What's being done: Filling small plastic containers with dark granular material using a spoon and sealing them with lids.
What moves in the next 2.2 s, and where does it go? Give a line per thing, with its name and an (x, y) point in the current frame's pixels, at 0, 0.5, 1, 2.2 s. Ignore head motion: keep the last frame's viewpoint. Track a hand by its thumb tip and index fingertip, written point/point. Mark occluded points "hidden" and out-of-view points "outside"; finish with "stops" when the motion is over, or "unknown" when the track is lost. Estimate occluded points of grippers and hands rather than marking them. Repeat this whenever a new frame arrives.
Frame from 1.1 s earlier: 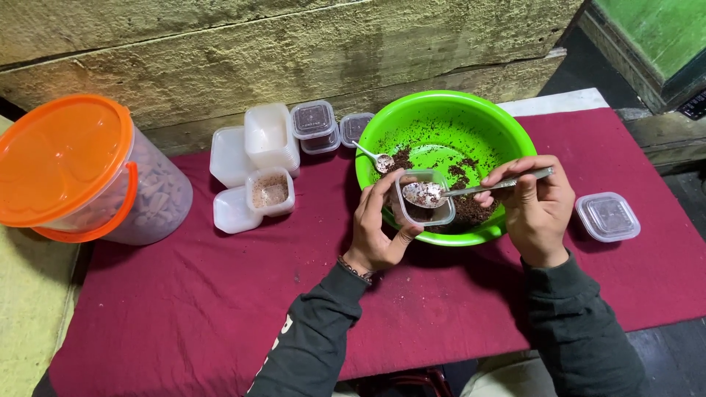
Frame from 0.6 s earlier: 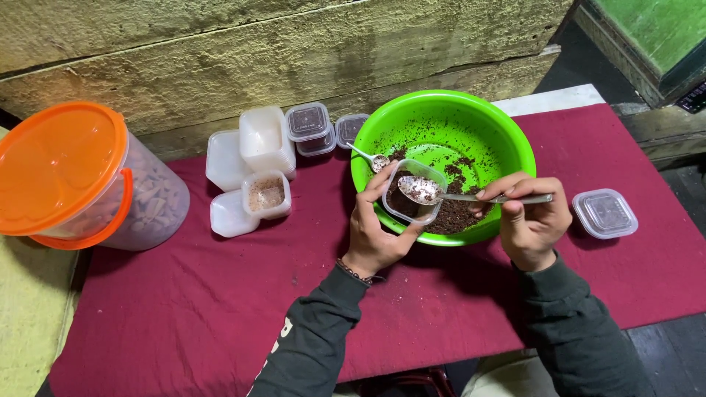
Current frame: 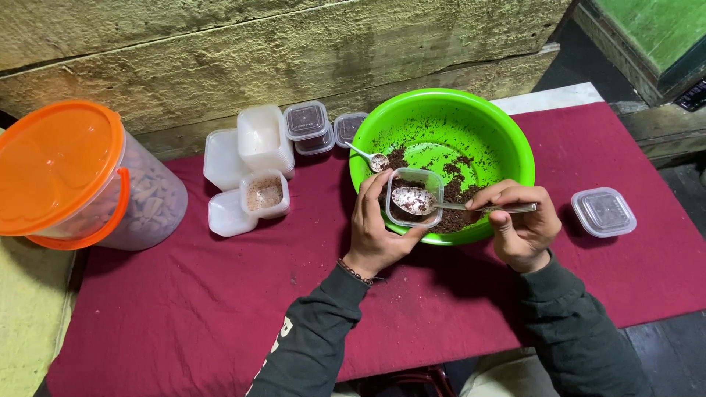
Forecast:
small clear plastic container of dark granules: (415, 197) (413, 199) (413, 200) (335, 219)
metal spoon: (464, 206) (460, 206) (455, 209) (488, 171)
left hand: (435, 219)/(388, 174) (436, 218)/(392, 176) (435, 217)/(390, 183) (349, 243)/(316, 205)
right hand: (493, 216)/(496, 206) (485, 219)/(491, 207) (476, 220)/(483, 213) (518, 154)/(514, 159)

